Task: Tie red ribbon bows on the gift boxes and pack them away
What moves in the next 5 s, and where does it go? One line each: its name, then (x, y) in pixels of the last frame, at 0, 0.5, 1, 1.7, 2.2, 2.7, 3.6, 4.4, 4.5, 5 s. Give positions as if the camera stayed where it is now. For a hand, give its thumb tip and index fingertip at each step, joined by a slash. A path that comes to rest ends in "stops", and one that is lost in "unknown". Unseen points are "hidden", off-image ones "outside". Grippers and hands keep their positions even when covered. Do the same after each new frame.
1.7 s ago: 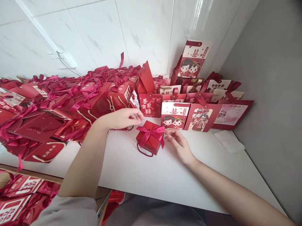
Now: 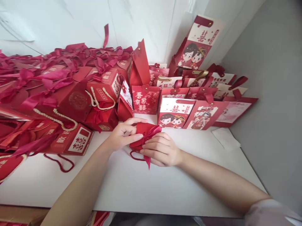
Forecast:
small red gift box with ribbon bow: (144, 137) (148, 138) (147, 138) (149, 140) (148, 140) (148, 142) (147, 143) stops
left hand: (143, 135)/(129, 141) (141, 129)/(132, 139) (139, 129)/(133, 137) (143, 133)/(137, 141) (142, 131)/(137, 139) (144, 133)/(131, 141) (150, 140)/(140, 141) (143, 127)/(138, 143) (144, 129)/(137, 143) (147, 133)/(133, 142)
right hand: (147, 157)/(140, 155) (202, 133)/(199, 132) (208, 133)/(217, 125) (215, 140)/(220, 131) (150, 162)/(142, 153) (159, 163)/(153, 163) (160, 146)/(164, 155) (162, 150)/(164, 145) (158, 151)/(161, 147) (159, 143)/(163, 148)

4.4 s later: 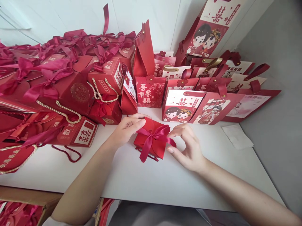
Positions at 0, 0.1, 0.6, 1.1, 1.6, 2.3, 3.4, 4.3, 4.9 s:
small red gift box with ribbon bow: (152, 137) (152, 138) (153, 138) (153, 138) (157, 139) (159, 139) (160, 141) stops
left hand: (147, 120)/(141, 136) (148, 123)/(141, 136) (150, 126)/(136, 135) (151, 126)/(137, 135) (151, 126)/(140, 138) (153, 127)/(142, 138) (156, 134)/(142, 139) (155, 131)/(143, 140) (154, 131)/(144, 140)
right hand: (167, 144)/(169, 139) (163, 145)/(165, 140) (164, 137)/(167, 142) (166, 134)/(173, 142) (170, 129)/(183, 143) (170, 133)/(177, 146) (169, 140)/(171, 144) (173, 135)/(177, 140) (162, 138)/(161, 140)

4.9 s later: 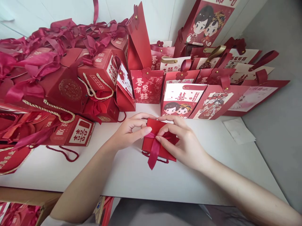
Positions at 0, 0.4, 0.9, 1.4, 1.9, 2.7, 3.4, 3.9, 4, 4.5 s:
small red gift box with ribbon bow: (159, 140) (159, 140) (160, 141) (159, 141) (160, 142) (161, 143) (160, 144) (159, 145) (159, 145) (160, 148)
left hand: (152, 128)/(142, 139) (152, 127)/(140, 139) (145, 129)/(148, 135) (151, 128)/(147, 132) (148, 134)/(139, 137) (152, 148)/(140, 153) (146, 140)/(143, 142) (155, 147)/(144, 151) (156, 149)/(142, 155) (151, 154)/(135, 159)
right hand: (160, 135)/(159, 137) (159, 137)/(160, 139) (168, 129)/(162, 128) (177, 119)/(178, 127) (176, 138)/(172, 131) (176, 136)/(181, 145) (174, 133)/(180, 144) (172, 134)/(178, 144) (172, 135)/(177, 145) (171, 138)/(179, 147)

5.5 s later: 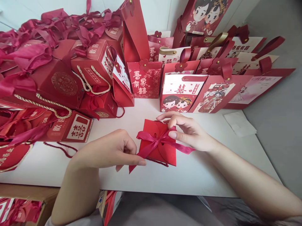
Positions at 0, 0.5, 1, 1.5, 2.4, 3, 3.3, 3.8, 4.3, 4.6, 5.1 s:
small red gift box with ribbon bow: (158, 143) (160, 142) (148, 140) (149, 140) (153, 141) (158, 146) (158, 146) (158, 146) (157, 136) (158, 131) (156, 131)
left hand: (147, 163)/(125, 170) (150, 133)/(135, 145) (141, 119)/(137, 123) (152, 135)/(150, 112) (145, 123)/(147, 119) (141, 139)/(147, 135) (142, 142)/(145, 141) (148, 141)/(136, 149) (146, 127)/(136, 140) (146, 124)/(138, 138) (147, 123)/(137, 136)
right hand: (167, 134)/(174, 136) (168, 128)/(164, 121) (172, 118)/(174, 123) (164, 132)/(169, 135) (173, 117)/(171, 122) (170, 145)/(161, 131) (175, 138)/(165, 129) (172, 136)/(176, 139) (172, 126)/(164, 116) (192, 125)/(185, 115) (154, 164)/(143, 153)

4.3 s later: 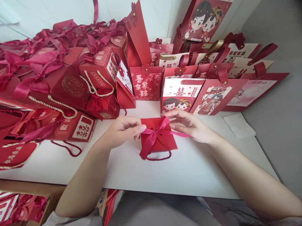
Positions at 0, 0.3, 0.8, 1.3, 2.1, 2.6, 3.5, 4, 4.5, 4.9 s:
small red gift box with ribbon bow: (157, 136) (158, 131) (157, 130) (156, 130) (152, 130) (151, 131) (152, 130) (151, 132) stops
left hand: (147, 127)/(137, 139) (147, 124)/(140, 138) (148, 123)/(139, 135) (147, 122)/(139, 135) (146, 120)/(133, 131) (148, 123)/(131, 129) (149, 126)/(131, 130) (148, 126)/(131, 129) (152, 130)/(135, 130) (154, 132)/(139, 131)
right hand: (171, 126)/(164, 117) (190, 124)/(183, 116) (154, 163)/(144, 152) (159, 154)/(153, 149) (162, 151)/(155, 153) (166, 149)/(157, 150) (163, 150)/(156, 153) (160, 157)/(156, 162) (175, 133)/(170, 121) (166, 127)/(166, 127)

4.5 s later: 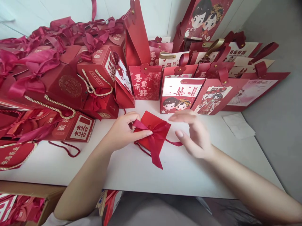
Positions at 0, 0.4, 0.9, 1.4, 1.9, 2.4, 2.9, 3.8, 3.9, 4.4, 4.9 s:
small red gift box with ribbon bow: (152, 133) (153, 134) (157, 138) (158, 140) (158, 145) (159, 146) (160, 145) (160, 144) stops
left hand: (152, 131)/(134, 130) (153, 133)/(138, 132) (155, 136)/(154, 135) (155, 138)/(155, 137) (147, 126)/(147, 125) (160, 143)/(158, 143) (160, 143)/(157, 143) (157, 141)/(159, 142) stops
right hand: (175, 133)/(170, 122) (165, 127)/(166, 128) (167, 123)/(167, 128) (167, 123)/(170, 129) (177, 131)/(171, 129) (168, 139)/(175, 140) (165, 130)/(170, 136) (163, 138)/(174, 139) (165, 136)/(174, 137) (163, 137)/(170, 139) (172, 123)/(170, 119)

